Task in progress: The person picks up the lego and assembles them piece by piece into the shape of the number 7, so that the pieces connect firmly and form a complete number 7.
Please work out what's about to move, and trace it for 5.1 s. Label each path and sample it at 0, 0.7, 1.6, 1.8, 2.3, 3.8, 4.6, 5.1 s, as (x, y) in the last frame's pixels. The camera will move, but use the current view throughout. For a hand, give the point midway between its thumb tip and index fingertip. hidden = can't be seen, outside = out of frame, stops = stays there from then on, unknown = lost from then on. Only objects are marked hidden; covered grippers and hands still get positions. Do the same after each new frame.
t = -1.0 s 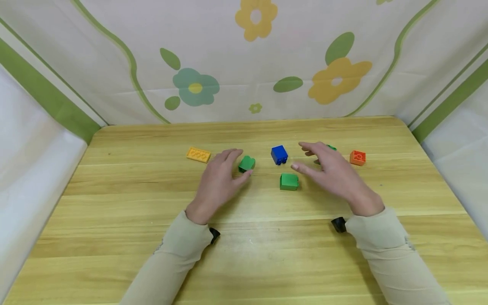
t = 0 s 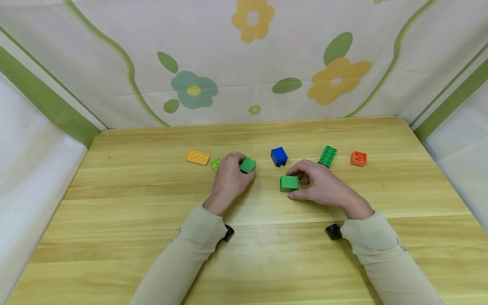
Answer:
green square brick: (248, 165) (250, 172) (264, 187) (267, 188) (267, 188) stops
green square brick: (289, 183) (289, 183) (291, 173) (292, 170) (290, 168) (270, 181) stops
left hand: (251, 166) (254, 173) (266, 189) stops
right hand: (289, 186) (290, 188) (292, 173) (295, 170) (291, 169) (268, 184) stops

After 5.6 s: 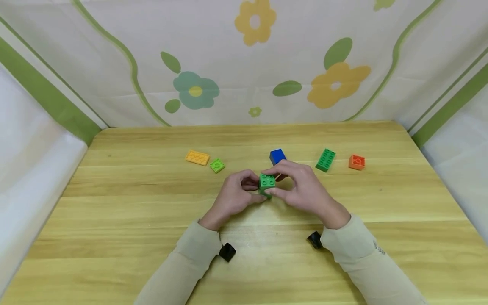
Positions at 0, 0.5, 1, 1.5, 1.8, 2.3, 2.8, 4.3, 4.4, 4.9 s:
blue square brick: (277, 156) (277, 156) (277, 156) (279, 157) (279, 157) (279, 161) (282, 163) (272, 158) (271, 159) (264, 164)
right hand: (264, 185) (278, 170) (283, 155) (280, 157) (281, 157) (279, 158) (279, 165) (276, 157) (274, 157) (267, 162)

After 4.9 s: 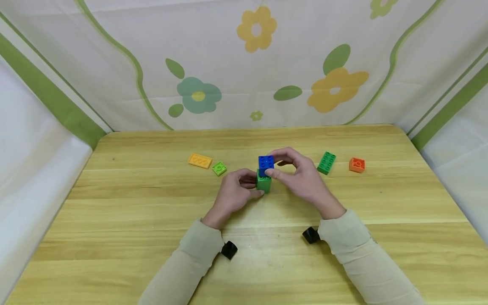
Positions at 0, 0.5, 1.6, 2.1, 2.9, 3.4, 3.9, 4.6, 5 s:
right hand: (268, 164) (266, 166) (267, 169) (264, 170) (265, 170) (261, 167) (258, 167) stops

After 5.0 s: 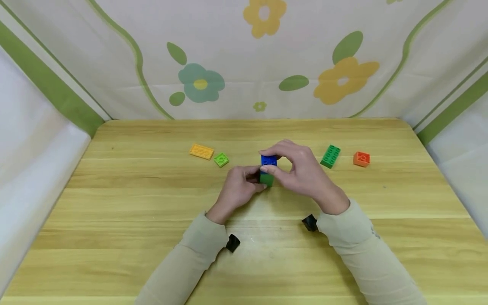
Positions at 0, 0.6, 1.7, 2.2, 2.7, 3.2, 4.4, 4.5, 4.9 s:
yellow rectangular plate: (202, 152) (202, 152) (202, 152) (202, 152) (203, 151) (203, 155) (239, 147) (242, 147) (248, 146)
left hand: (266, 177) (267, 178) (242, 167) (202, 155) (198, 152) (201, 157) (237, 151) (240, 151) (246, 148)
right hand: (260, 163) (264, 163) (268, 171) stops

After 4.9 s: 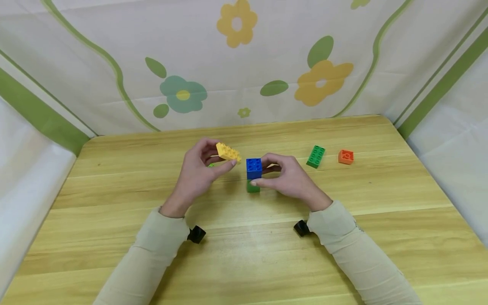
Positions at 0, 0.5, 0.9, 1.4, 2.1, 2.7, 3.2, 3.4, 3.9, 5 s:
yellow rectangular plate: (229, 152) (240, 158) (245, 159) stops
left hand: (229, 154) (240, 158) (244, 161) (245, 162) (246, 163) (246, 165) (246, 166) (246, 166) (245, 166) (210, 167)
right hand: (253, 177) (251, 177) (255, 163) (257, 164) stops

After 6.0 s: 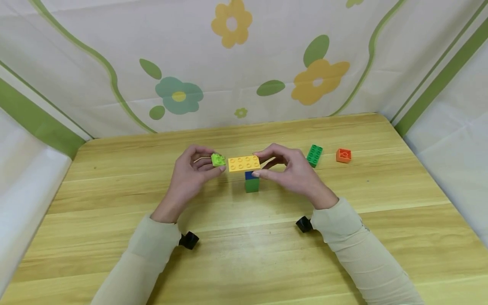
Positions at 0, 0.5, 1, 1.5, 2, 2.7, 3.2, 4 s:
left hand: (218, 161) (220, 165) (220, 165) (222, 166) (223, 167) (224, 166) (225, 164) (230, 167)

